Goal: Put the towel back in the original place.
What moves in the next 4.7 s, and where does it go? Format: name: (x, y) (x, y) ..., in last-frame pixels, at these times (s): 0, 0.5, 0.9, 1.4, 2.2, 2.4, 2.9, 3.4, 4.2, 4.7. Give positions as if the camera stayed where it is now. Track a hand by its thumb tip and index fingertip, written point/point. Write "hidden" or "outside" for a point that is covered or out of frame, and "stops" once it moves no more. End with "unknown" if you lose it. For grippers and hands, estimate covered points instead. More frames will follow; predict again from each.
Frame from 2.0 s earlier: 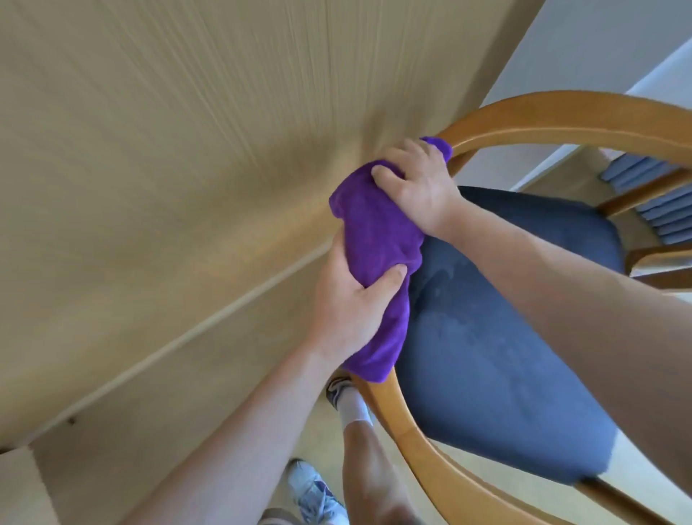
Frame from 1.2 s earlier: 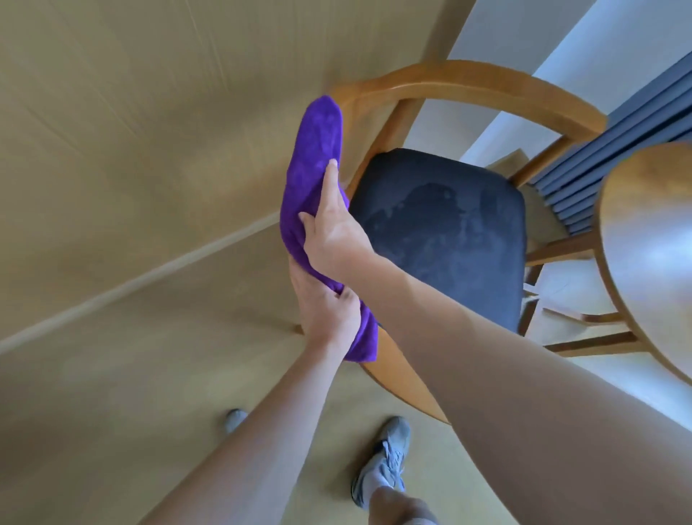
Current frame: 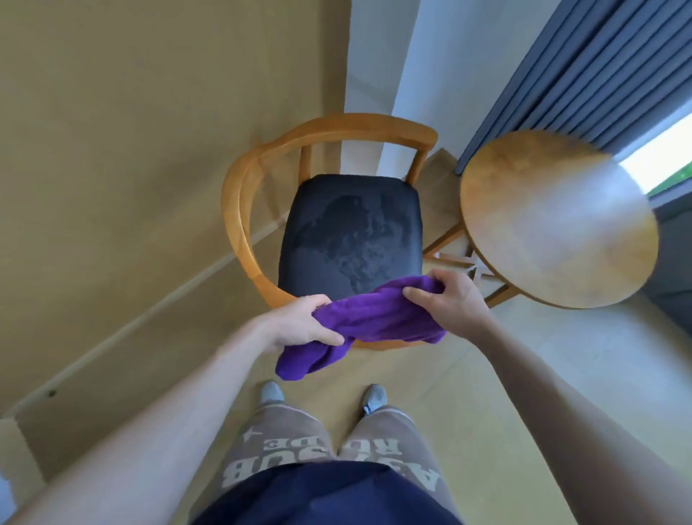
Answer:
purple towel: (368, 318) (359, 192) (425, 2) outside outside outside outside outside hidden hidden
left hand: (341, 344)/(337, 325) (276, 188)/(281, 171) outside outside unknown
right hand: (404, 286)/(419, 297) (423, 196)/(442, 216) outside/(495, 31) outside unknown

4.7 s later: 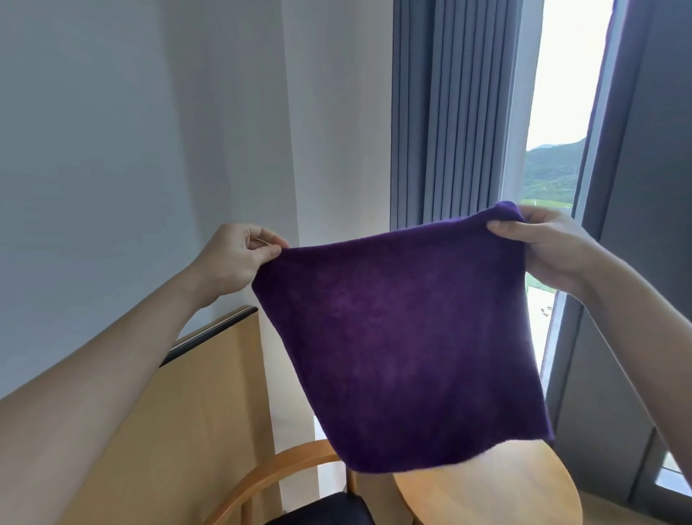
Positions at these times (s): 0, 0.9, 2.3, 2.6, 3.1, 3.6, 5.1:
purple towel: (409, 341) (406, 359) (398, 363) (399, 399) (574, 426) outside hidden
left hand: (276, 248)/(285, 253) (297, 224)/(300, 257) (384, 257)/(388, 272) (409, 287)/(414, 278) (529, 333)/(544, 335) outside unknown
right hand: (490, 229)/(477, 224) (503, 238)/(492, 243) (410, 258)/(406, 272) (448, 293)/(427, 268) (671, 362)/(675, 368) outside unknown

